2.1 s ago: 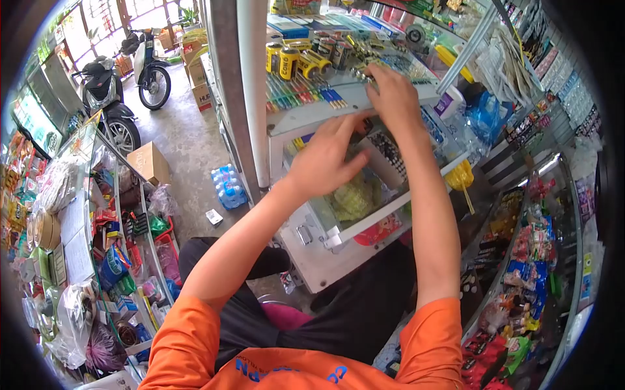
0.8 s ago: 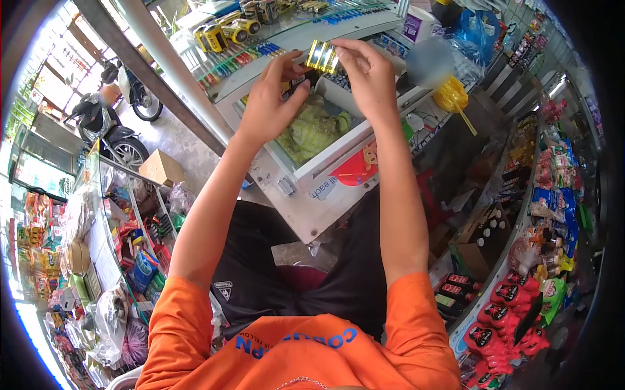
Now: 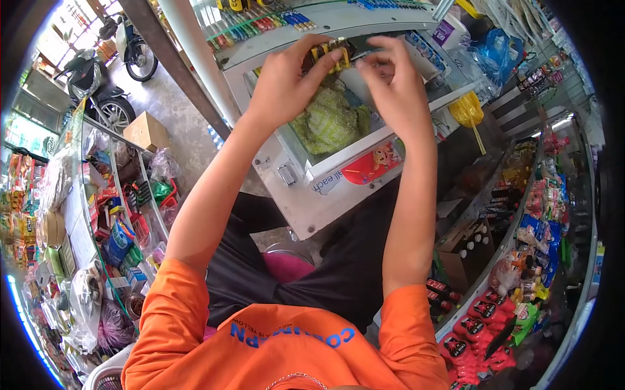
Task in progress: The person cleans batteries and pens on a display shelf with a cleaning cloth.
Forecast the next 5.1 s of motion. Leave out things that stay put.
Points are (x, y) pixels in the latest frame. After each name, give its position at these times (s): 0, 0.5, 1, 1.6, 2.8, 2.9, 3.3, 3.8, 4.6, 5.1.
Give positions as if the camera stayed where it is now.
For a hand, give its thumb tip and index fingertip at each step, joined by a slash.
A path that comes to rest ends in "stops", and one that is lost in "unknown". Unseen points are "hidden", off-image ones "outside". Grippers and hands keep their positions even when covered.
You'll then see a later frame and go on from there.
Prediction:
yellow battery pack: (332, 56) (323, 40) (337, 42) (330, 43) (320, 37) (321, 37) stops
green cleaning cloth: (327, 119) (343, 76) (336, 90) (331, 113) stops
open white cardboard box: hidden hidden hidden (406, 60) (357, 84) (367, 80) (371, 69) (366, 70) (370, 71) (378, 70)
box of black batteries: (371, 82) (371, 82) (371, 82) (371, 82) (379, 65) (384, 66) (401, 69) (418, 73) stops
left hand: (341, 60)/(328, 44) (324, 53)/(319, 32) (331, 58)/(333, 37) (322, 45)/(320, 28) (310, 41)/(310, 28) stops
right hand: (355, 65)/(371, 41) (359, 48)/(366, 51) (356, 47)/(366, 48) (415, 65)/(424, 57) (371, 93)/(379, 95) (378, 89)/(387, 91) (385, 84)/(393, 77) (380, 94)/(394, 78) (384, 90)/(394, 75) (395, 88)/(403, 74)

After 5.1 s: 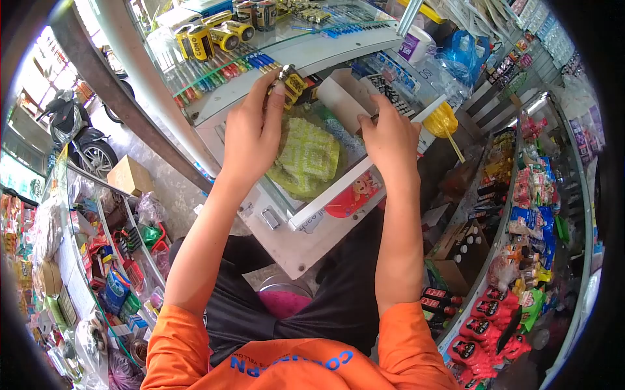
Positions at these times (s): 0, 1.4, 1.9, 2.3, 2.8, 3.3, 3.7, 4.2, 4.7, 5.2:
green cleaning cloth: (306, 156) (306, 156) (306, 156) (298, 169) (299, 119) (291, 122) (295, 125) stops
open white cardboard box: (348, 98) (334, 104) (354, 107) stops
left hand: (279, 89)/(277, 75) (282, 90)/(279, 75) (280, 92)/(280, 74) (278, 92)/(276, 75) (283, 103)/(283, 86) (280, 100)/(280, 81) (282, 104)/(281, 87) stops
right hand: (366, 118)/(373, 102) (360, 114)/(349, 98) (336, 117)/(341, 85) (290, 156)/(295, 129) (303, 95)/(314, 86) (281, 131)/(312, 97) (291, 126)/(314, 97) (291, 128)/(316, 104) (296, 125)/(316, 105) (299, 125)/(317, 104)

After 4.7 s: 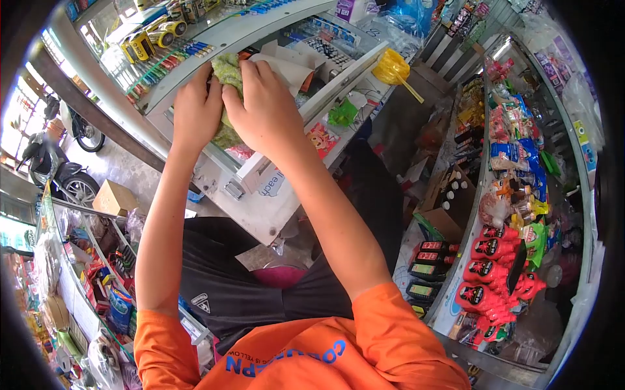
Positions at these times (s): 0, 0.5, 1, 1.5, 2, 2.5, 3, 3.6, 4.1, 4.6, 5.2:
green cleaning cloth: (228, 86) (227, 89) (230, 94) (225, 96) (231, 95) (239, 84) (230, 86) (229, 93) (231, 95) (235, 107) (236, 112)
left hand: (218, 78)/(215, 66) (218, 78)/(217, 65) (215, 70)/(220, 66) (209, 69)/(216, 66) (209, 70)/(215, 64) (196, 53)/(203, 45) (209, 42)/(228, 59) (197, 48)/(216, 64) (188, 42)/(214, 73) (198, 41)/(217, 82) (210, 41)/(222, 89)
right hand: (227, 88)/(245, 69) (229, 87)/(244, 67) (233, 66)/(243, 51) (219, 59)/(229, 45) (227, 51)/(236, 41) (243, 41)/(251, 34) (225, 44)/(235, 31) (224, 57)/(229, 44) (222, 55)/(235, 44) (228, 77)/(237, 63) (238, 79)/(243, 63)

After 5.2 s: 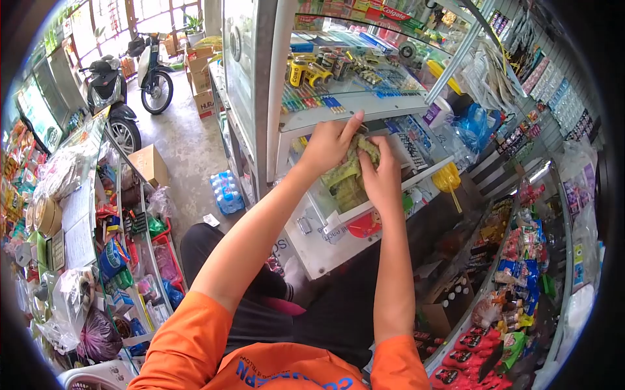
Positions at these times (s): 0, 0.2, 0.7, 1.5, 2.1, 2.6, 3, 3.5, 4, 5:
green cleaning cloth: (349, 172) (349, 171) (349, 173) (360, 191) (354, 192) (361, 199) (352, 187) (351, 177) stops
left hand: (361, 114)/(347, 150) (362, 114)/(347, 151) (360, 118)/(350, 139) (361, 125)/(358, 151) (362, 126)/(358, 151) (364, 132)/(359, 154) (366, 130)/(365, 140) (369, 131)/(366, 135) (369, 130)/(361, 144) (369, 127)/(364, 143)
right hand: (363, 150)/(369, 140) (362, 151)/(369, 141) (361, 149)/(368, 139) (371, 155)/(380, 142) (367, 154)/(375, 142) (373, 159)/(387, 142) (366, 156)/(373, 141) (366, 155)/(372, 144) stops

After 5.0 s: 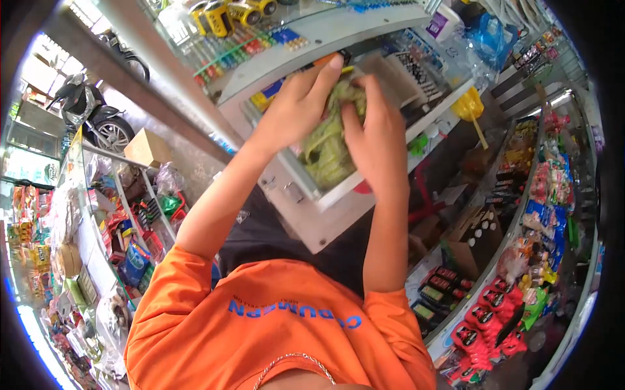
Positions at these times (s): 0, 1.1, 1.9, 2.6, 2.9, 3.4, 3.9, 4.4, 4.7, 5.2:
yellow battery pack: hidden hidden hidden hidden hidden hidden (291, 67) (344, 73) (389, 63) (367, 65)
green cleaning cloth: (330, 136) (337, 125) (337, 125) (336, 129) (334, 130) (331, 133) (332, 139) stops
left hand: (340, 62)/(342, 82) (328, 55)/(336, 80) (335, 61)/(342, 82) (335, 65)/(339, 90) (334, 65)/(339, 88) (328, 62)/(340, 75) (306, 46)/(327, 69) (329, 62)/(334, 56) (333, 67)/(340, 66) (335, 69)/(341, 71)
right hand: (347, 102)/(357, 85) (350, 98)/(366, 77) (354, 92)/(365, 82) (355, 94)/(363, 81) (350, 98)/(359, 87) (344, 103)/(352, 91) (319, 109)/(336, 100) (365, 81)/(381, 68) (403, 67)/(411, 58) (389, 39)/(394, 25)

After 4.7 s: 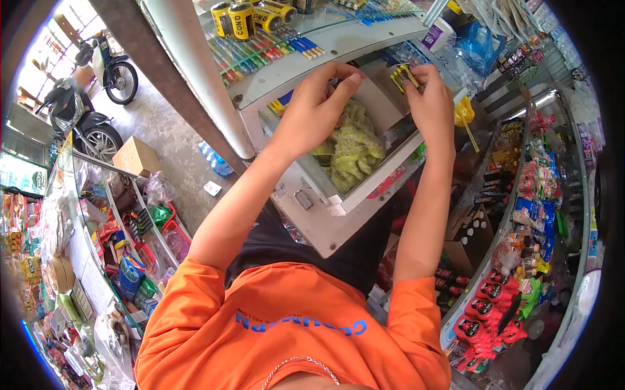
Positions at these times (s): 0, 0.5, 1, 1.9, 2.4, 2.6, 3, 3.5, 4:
yellow battery pack: (404, 78) (388, 79) (388, 79) (388, 79) (388, 79) (388, 79) (388, 79) (388, 79) hidden
green cleaning cloth: (352, 146) (352, 146) (352, 146) (365, 118) (354, 133) (365, 125) (362, 125) (354, 139) (374, 125)
yellow battery pack: hidden (371, 15) (356, 5) (363, 76) (362, 75) (372, 81) (369, 77) (369, 79) (378, 84)
left hand: (355, 79)/(358, 77) (357, 80)/(359, 82) (352, 72)/(355, 68) (354, 88)/(354, 68) (355, 91)/(354, 68) (359, 99)/(359, 75) (359, 98)/(361, 74) (356, 96)/(361, 74) (368, 103)/(370, 80)
right hand: (409, 79)/(416, 71) (397, 53)/(403, 40) (345, 9)/outside (398, 86)/(405, 90) (364, 104)/(375, 100) (384, 95)/(392, 96) (378, 98)/(385, 96) (379, 105)/(384, 97) (396, 100)/(401, 98)

